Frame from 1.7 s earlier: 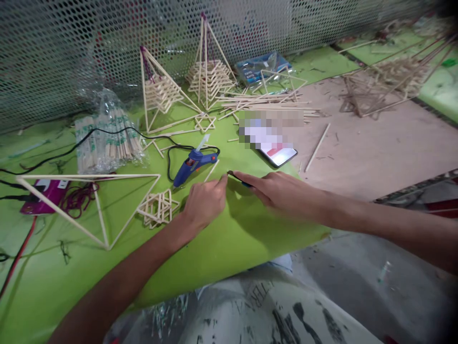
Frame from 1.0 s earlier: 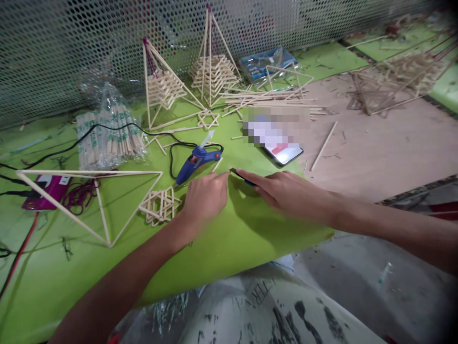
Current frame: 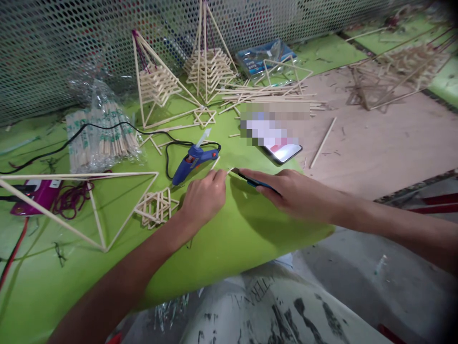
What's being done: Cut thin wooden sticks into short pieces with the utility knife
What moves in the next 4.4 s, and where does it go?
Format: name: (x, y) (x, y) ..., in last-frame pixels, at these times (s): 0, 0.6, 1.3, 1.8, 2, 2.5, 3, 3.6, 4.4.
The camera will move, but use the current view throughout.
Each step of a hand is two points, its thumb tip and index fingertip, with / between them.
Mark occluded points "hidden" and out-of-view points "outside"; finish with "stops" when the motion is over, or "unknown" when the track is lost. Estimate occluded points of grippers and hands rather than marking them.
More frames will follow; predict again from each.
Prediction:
blue utility knife: (263, 186) (260, 188) (256, 189) (255, 188) (254, 188) (253, 187) (253, 187) (258, 185) (256, 183)

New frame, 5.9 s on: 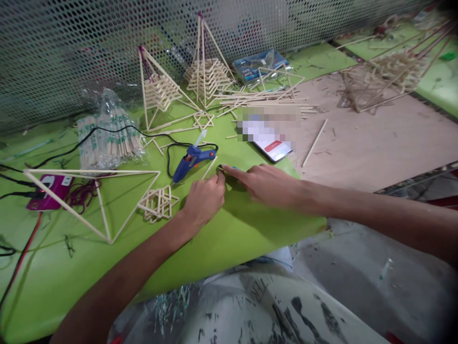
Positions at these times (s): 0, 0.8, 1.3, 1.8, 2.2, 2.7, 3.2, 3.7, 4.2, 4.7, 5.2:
blue utility knife: (245, 178) (265, 170) (244, 162) (246, 162) (246, 162) (246, 162) (246, 162) (242, 164) (245, 157) (244, 181) (242, 178)
thin wooden stick: (218, 172) (219, 172) (211, 178) (219, 187) (222, 190) (222, 190) (222, 190) (216, 179) (207, 170) (211, 175) (219, 179)
left hand: (219, 184)/(222, 173) (213, 181)/(218, 172) (204, 185)/(210, 178) (214, 192)/(213, 187) (216, 194)/(216, 190) (216, 195)/(216, 191) (216, 195)/(217, 191) (213, 186)/(216, 181) (208, 177)/(216, 180) (214, 179)/(217, 188) (221, 183)/(227, 192)
right hand: (252, 185)/(225, 164) (266, 178)/(243, 159) (225, 181)/(228, 171) (224, 187)/(237, 189) (227, 190)/(238, 192) (228, 190)/(238, 192) (228, 190)/(236, 195) (229, 172)/(234, 162) (239, 161)/(236, 152) (230, 178)/(238, 178) (237, 174)/(236, 175)

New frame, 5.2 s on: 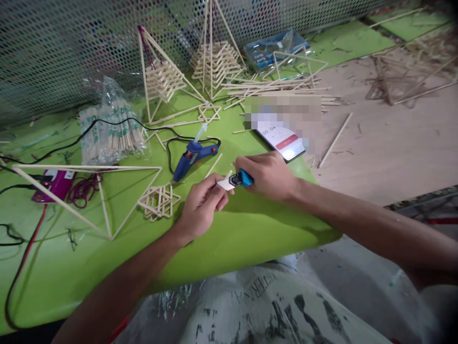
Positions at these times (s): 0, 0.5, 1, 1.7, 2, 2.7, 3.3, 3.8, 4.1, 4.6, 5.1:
blue utility knife: (250, 179) (249, 177) (251, 167) (307, 106) (255, 153) (247, 173) (246, 172) (253, 154) (251, 157) (260, 169) (260, 175)
thin wooden stick: (224, 180) (224, 179) (226, 169) (221, 172) (212, 167) (221, 173) (220, 172) (225, 173) (219, 172) stops
left hand: (226, 184)/(232, 194) (227, 184)/(234, 193) (230, 177)/(234, 188) (226, 180)/(231, 192) (215, 173)/(223, 183) (225, 180)/(232, 186) (222, 179)/(228, 187) (220, 178)/(222, 175) (214, 179)/(220, 171) (210, 189)/(218, 178) (211, 188)/(221, 178)
right hand: (244, 174)/(242, 174) (246, 174)/(241, 174) (249, 158)/(246, 158) (305, 102)/(301, 101) (253, 150)/(246, 148) (246, 163)/(242, 165) (244, 170)/(239, 168) (242, 155)/(243, 156) (243, 161)/(236, 146) (251, 171)/(234, 158) (249, 176)/(229, 166)

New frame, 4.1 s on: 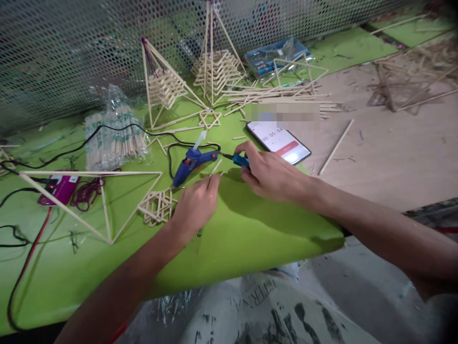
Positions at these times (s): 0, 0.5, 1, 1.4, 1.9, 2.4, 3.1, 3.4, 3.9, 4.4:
blue utility knife: (249, 164) (259, 177) (259, 183) (259, 184) (259, 184) (258, 186) (254, 191) (251, 192) (258, 194) (254, 192)
left hand: (213, 185)/(219, 177) (209, 194)/(217, 183) (210, 194)/(220, 184) (210, 193)/(221, 183) (211, 193)/(220, 182) (210, 196)/(220, 183) (211, 194)/(219, 184) (212, 192)/(218, 183) (211, 193)/(219, 180) (215, 192)/(221, 182)
right hand: (241, 168)/(235, 152) (249, 177)/(233, 164) (247, 182)/(228, 173) (247, 184)/(228, 174) (246, 185)/(227, 174) (246, 184)/(226, 175) (250, 187)/(225, 174) (252, 191)/(224, 173) (256, 195)/(232, 175) (252, 192)/(228, 173)

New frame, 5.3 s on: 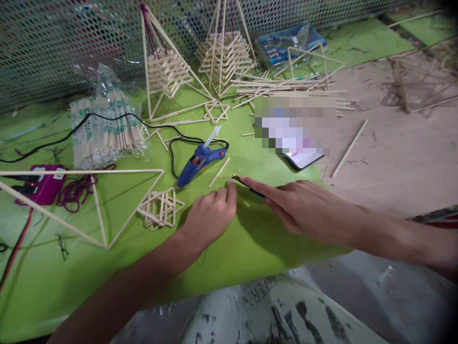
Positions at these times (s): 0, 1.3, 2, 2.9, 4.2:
blue utility knife: (267, 199) (270, 200) (270, 198) (259, 193) (265, 197)
right hand: (276, 202)/(246, 178) (279, 203)/(250, 180) (276, 202)/(250, 179) (266, 193)/(237, 172) (272, 196)/(242, 174)

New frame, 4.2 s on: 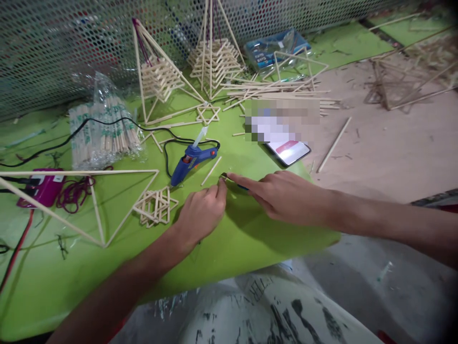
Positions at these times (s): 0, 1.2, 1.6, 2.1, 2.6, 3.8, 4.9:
blue utility knife: (253, 192) (252, 191) (249, 190) (246, 189) (250, 191) (255, 168) (250, 164)
right hand: (259, 192)/(232, 172) (257, 192)/(230, 171) (254, 190)/(228, 170) (249, 187)/(224, 169) (259, 193)/(231, 172) (264, 176)/(248, 150) (236, 190)/(245, 192)

